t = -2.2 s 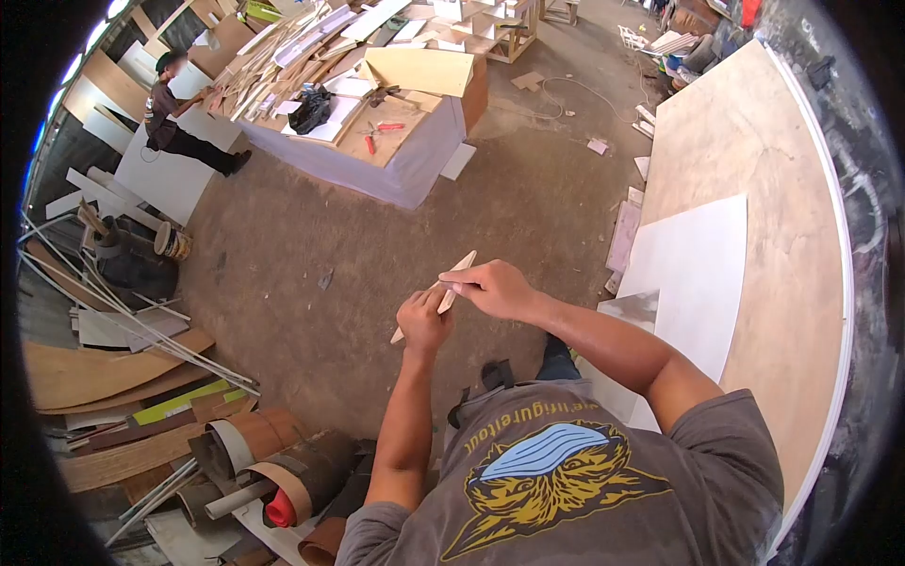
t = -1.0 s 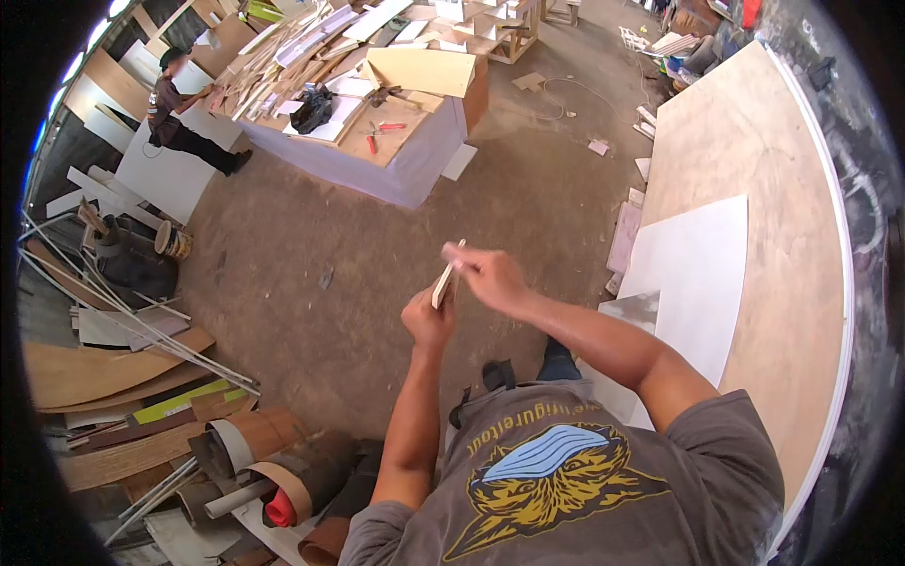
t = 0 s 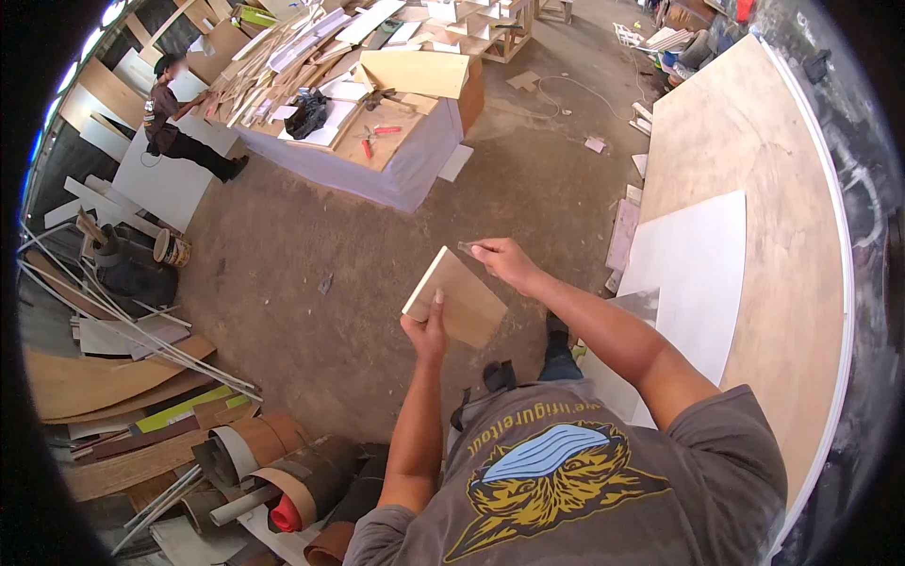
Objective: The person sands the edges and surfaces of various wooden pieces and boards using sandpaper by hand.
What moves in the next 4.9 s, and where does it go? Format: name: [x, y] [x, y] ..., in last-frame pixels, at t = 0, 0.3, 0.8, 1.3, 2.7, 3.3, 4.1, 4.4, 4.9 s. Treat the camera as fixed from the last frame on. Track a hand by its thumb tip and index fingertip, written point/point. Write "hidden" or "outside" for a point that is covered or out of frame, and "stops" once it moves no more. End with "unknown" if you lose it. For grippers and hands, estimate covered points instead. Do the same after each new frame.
rectangular wooden board: [457, 297] [461, 289] [473, 271] [483, 257] [560, 217] [603, 178] [561, 139] [559, 124] [591, 93]
small folded sandpaper: [467, 249] [476, 256] [460, 254] [434, 279] [555, 201] [589, 171] [569, 117] [565, 106] [598, 77]
left hand: [440, 294]/[439, 290] [433, 293]/[431, 283] [451, 283]/[444, 279] [452, 287]/[445, 288] [540, 231]/[530, 241] [584, 190]/[575, 198] [535, 141]/[535, 151] [533, 125]/[533, 135] [570, 91]/[568, 99]
right hand: [469, 252]/[462, 248] [469, 273]/[473, 268] [465, 267]/[462, 253] [453, 288]/[438, 270] [566, 204]/[558, 197] [602, 177]/[593, 163] [568, 126]/[564, 111] [572, 115]/[567, 105] [597, 84]/[593, 75]

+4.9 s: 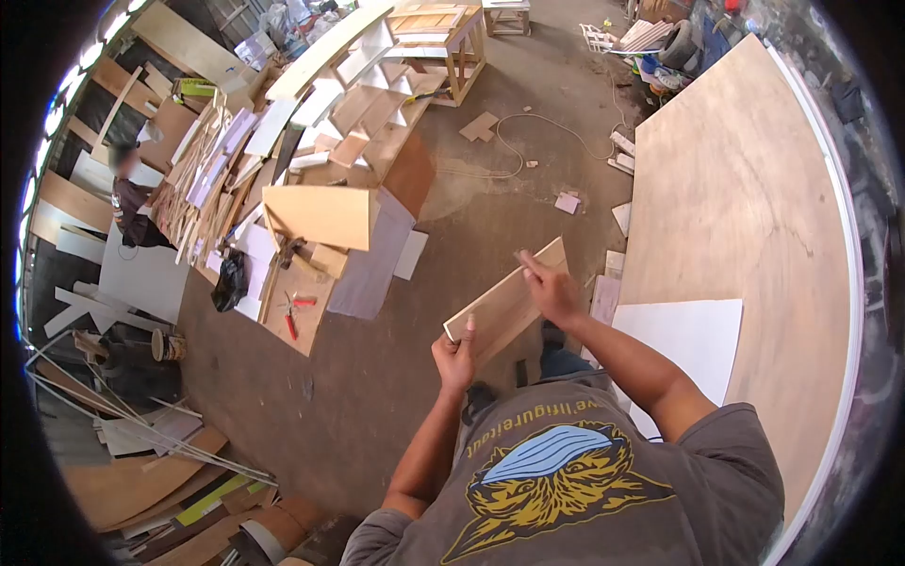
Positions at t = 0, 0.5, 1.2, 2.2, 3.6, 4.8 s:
rectangular wooden board: [506, 304] [567, 210] [529, 129] [551, 52] [503, 17] [526, 1]
small folded sandpaper: [523, 258] [578, 167] [546, 104] [564, 38] [503, 4] outside
left hand: [469, 322]/[471, 321] [533, 223]/[531, 225] [499, 138]/[500, 144] [526, 53]/[527, 57] [487, 18]/[486, 23] [543, 6]/[540, 11]
right hand: [520, 277]/[515, 255] [580, 177]/[575, 161] [544, 111]/[540, 102] [567, 42]/[562, 37] [506, 8]/[500, 4] outside

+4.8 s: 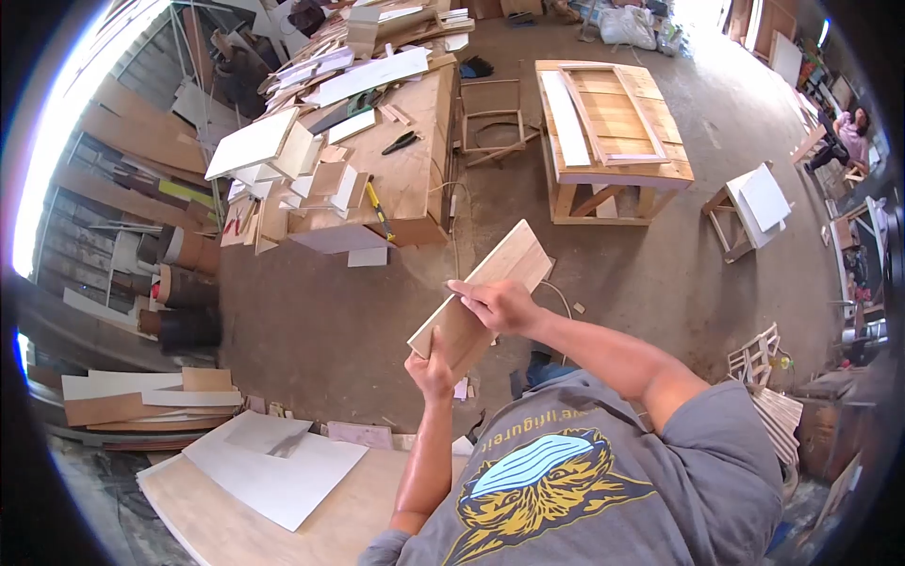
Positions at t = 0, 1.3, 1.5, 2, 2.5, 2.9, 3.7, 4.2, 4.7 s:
rectangular wooden board: [484, 290] [546, 200] [523, 231] [482, 265] [435, 329] [430, 338] [438, 317] [440, 334] [441, 324]
small folded sandpaper: [454, 287] [514, 214] [506, 205] [442, 295] [419, 303] [413, 316] [402, 334] [434, 294] [411, 331]
left hand: [435, 332]/[436, 328] [524, 234]/[518, 234] [509, 256]/[502, 254] [460, 308]/[456, 304] [418, 348]/[416, 342] [413, 350]/[412, 347] [417, 349]/[416, 346] stops
right hand: [466, 298]/[451, 284] [528, 224]/[510, 212] [517, 215]/[501, 206] [465, 304]/[443, 296] [428, 320]/[413, 308] [420, 330]/[405, 315] [421, 341]/[404, 328] [441, 308]/[428, 293] [427, 340]/[408, 327]

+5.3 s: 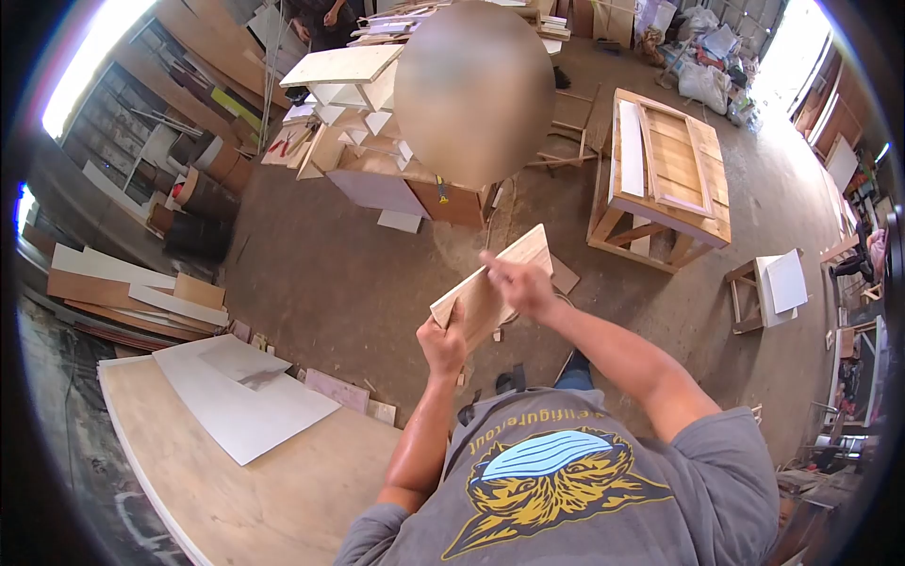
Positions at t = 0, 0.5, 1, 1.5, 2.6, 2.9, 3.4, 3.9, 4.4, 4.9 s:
rectangular wooden board: [486, 296] [495, 293] [499, 291] [505, 286] [504, 280] [502, 281] [540, 284] [639, 270] [680, 259] [677, 252]
small folded sandpaper: [486, 259] [505, 246] [514, 242] [506, 248] [545, 211] [540, 213] [565, 224] [663, 198] [692, 201] [690, 186]
left hand: [459, 303]/[459, 302] [461, 301]/[462, 300] [467, 299]/[467, 298] [472, 295]/[472, 294] [463, 298]/[464, 297] [461, 298]/[462, 297] [499, 299]/[499, 297] [604, 284]/[601, 281] [654, 279]/[648, 275] [649, 272]/[643, 268]
right hand: [492, 276]/[482, 257] [512, 259]/[504, 241] [516, 256]/[508, 239] [514, 262]/[505, 243] [542, 226]/[537, 209] [543, 226]/[538, 210] [570, 238]/[565, 220] [665, 212]/[660, 195] [704, 215]/[696, 196] [697, 202]/[690, 182]

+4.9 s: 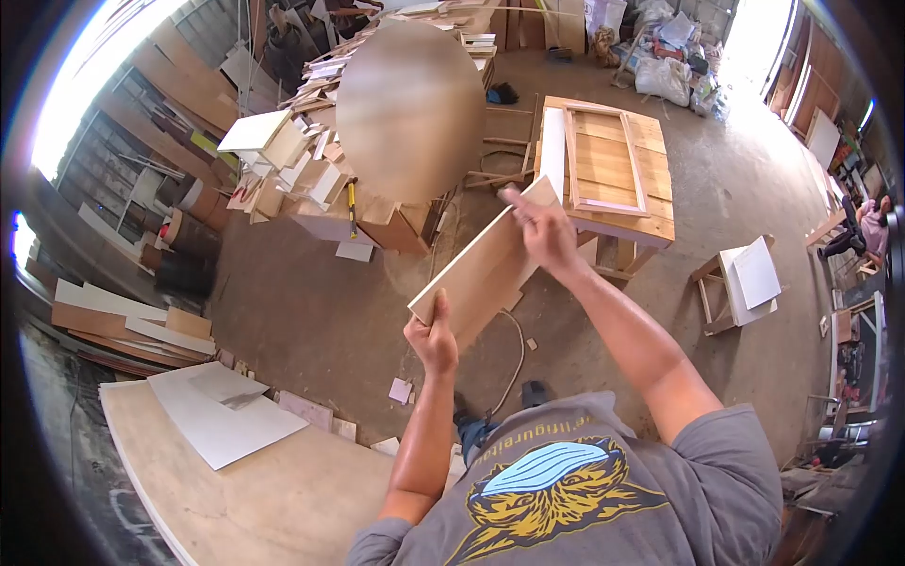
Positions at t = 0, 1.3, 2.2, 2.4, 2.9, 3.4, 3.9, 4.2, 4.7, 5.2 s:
rectangular wooden board: [485, 270] [412, 297] [501, 293] [521, 298] [516, 309] [498, 313] [492, 303] [487, 304] [482, 297] [485, 296]
small folded sandpaper: [509, 195] [467, 221] [538, 225] [566, 228] [552, 247] [527, 259] [529, 243] [521, 245] [518, 232] [497, 261]
left hand: [441, 296]/[442, 291] [371, 315]/[376, 313] [459, 320]/[460, 319] [482, 332]/[480, 330] [487, 345]/[481, 341] [476, 343]/[472, 339] [469, 341]/[464, 335] [463, 342]/[458, 336] [455, 338]/[450, 332] [459, 336]/[454, 330]
right hand: [522, 211]/[508, 191] [471, 231]/[473, 207] [542, 235]/[540, 217] [565, 235]/[561, 226] [560, 246]/[552, 242] [537, 256]/[529, 252] [529, 246]/[523, 242] [523, 247]/[519, 244] [524, 233]/[520, 230] [506, 262]/[499, 256]

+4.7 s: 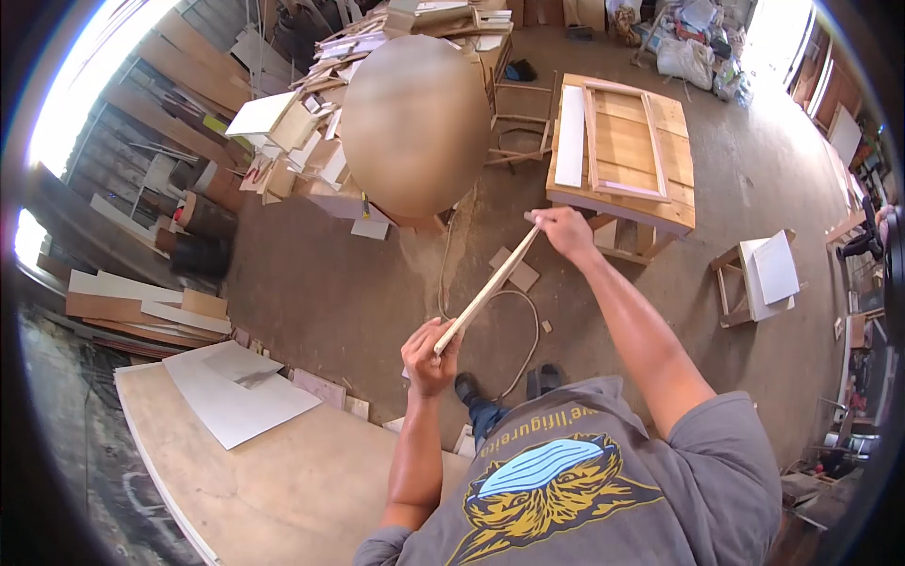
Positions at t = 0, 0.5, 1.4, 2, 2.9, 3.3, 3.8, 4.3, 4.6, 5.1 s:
rectangular wooden board: [489, 287] [493, 286] [428, 294] [395, 285] [396, 282] [402, 285] [406, 288] [410, 293] [408, 298] [398, 300]
small folded sandpaper: [532, 216] [508, 246] [442, 271] [420, 255] [442, 234] [439, 240] [459, 230] [472, 225] [470, 225] [430, 250]
left hand: [460, 329]/[454, 322] [464, 327]/[460, 320] [406, 333]/[403, 326] [371, 321]/[368, 314] [376, 315]/[371, 308] [380, 322]/[374, 314] [385, 325]/[380, 318] [385, 332]/[380, 325] [382, 338]/[377, 332] [373, 342]/[368, 335]
right hand: [537, 218]/[533, 214] [518, 248]/[510, 242] [450, 271]/[444, 268] [424, 257]/[421, 250] [440, 241]/[438, 235] [449, 243]/[442, 236] [463, 232]/[457, 227] [473, 229]/[472, 222] [470, 229]/[465, 223] [438, 252]/[433, 245]

